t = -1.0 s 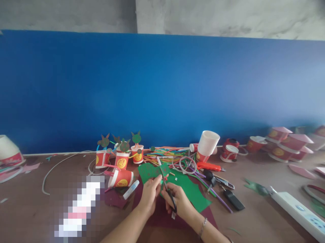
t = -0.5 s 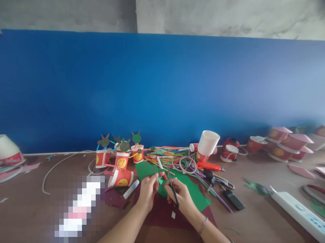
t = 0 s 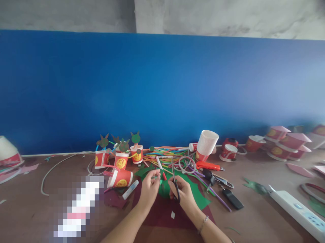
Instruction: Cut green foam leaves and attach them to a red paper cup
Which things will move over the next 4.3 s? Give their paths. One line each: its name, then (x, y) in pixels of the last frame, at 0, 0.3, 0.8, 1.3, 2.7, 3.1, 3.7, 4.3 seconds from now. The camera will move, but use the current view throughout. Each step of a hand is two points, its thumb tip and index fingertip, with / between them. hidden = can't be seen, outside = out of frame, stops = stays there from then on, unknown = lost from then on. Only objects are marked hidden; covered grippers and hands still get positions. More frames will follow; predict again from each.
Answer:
black-handled scissors: (175, 184) (175, 183) (180, 176) (170, 176) (165, 183) stops
large green foam sheet: (190, 188) (190, 188) (171, 183) (184, 187) stops
left hand: (160, 176)/(161, 173) (162, 188)/(162, 178) (168, 189)/(174, 181) (155, 170)/(153, 178) (156, 172)/(155, 180) (156, 172)/(154, 180) (156, 171)/(154, 179) (153, 170)/(152, 178)
right hand: (167, 181)/(169, 185) (167, 181)/(170, 185) (174, 171)/(175, 179) (163, 174)/(164, 178) (158, 183)/(159, 188) stops

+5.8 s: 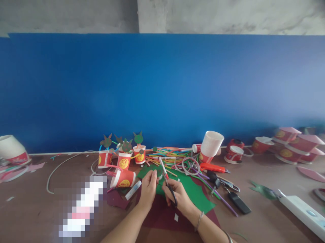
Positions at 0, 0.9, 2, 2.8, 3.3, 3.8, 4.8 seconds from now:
left hand: (156, 171)/(155, 181) (162, 175)/(161, 179) (161, 176)/(161, 179) (160, 174)/(156, 180) (161, 174)/(157, 181) (159, 172)/(154, 182) (158, 171)/(154, 182)
right hand: (160, 187)/(164, 192) (159, 188)/(163, 191) (159, 188)/(164, 191) (159, 188)/(163, 192) (159, 189)/(163, 194) (160, 188)/(163, 188) (161, 187)/(165, 180)

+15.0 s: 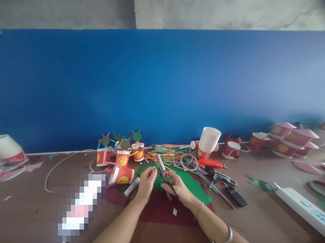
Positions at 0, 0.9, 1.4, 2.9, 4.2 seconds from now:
black-handled scissors: (167, 182) (167, 182) (167, 182) (180, 170) (179, 170)
large green foam sheet: (188, 184) (188, 184) (188, 184) (188, 184) (169, 184)
left hand: (157, 169)/(153, 178) (156, 168)/(153, 178) (156, 169)/(152, 178) (151, 177)/(154, 168) (154, 181)/(154, 170)
right hand: (160, 184)/(163, 178) (160, 184)/(163, 178) (161, 185)/(160, 177) (174, 167)/(175, 167) (173, 167)/(174, 167)

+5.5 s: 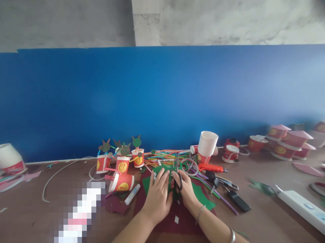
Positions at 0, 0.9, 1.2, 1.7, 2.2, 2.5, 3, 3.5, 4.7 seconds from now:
black-handled scissors: (178, 175) (168, 184) (168, 183) (168, 183) (166, 188) (170, 182) (176, 178) (174, 179) (167, 184)
green foam offcut: hidden (151, 167) (154, 170) (154, 170) (152, 176) (152, 176) (167, 176) (166, 176) (158, 172)
large green foam sheet: (175, 190) (190, 190) stops
left hand: (169, 191)/(173, 176) (148, 170)/(148, 181) (153, 171)/(151, 183) (155, 172)/(154, 178) (152, 172)/(155, 163) (153, 172)/(157, 165) (149, 169)/(155, 169) (166, 177)/(164, 182) (161, 174)/(158, 182)
right hand: (173, 172)/(174, 177) (161, 185)/(163, 189) (161, 185)/(163, 189) (161, 186)/(165, 191) (158, 193)/(163, 195) (163, 181)/(165, 184) (169, 174)/(173, 182) (166, 177)/(170, 182) (159, 189)/(163, 191)

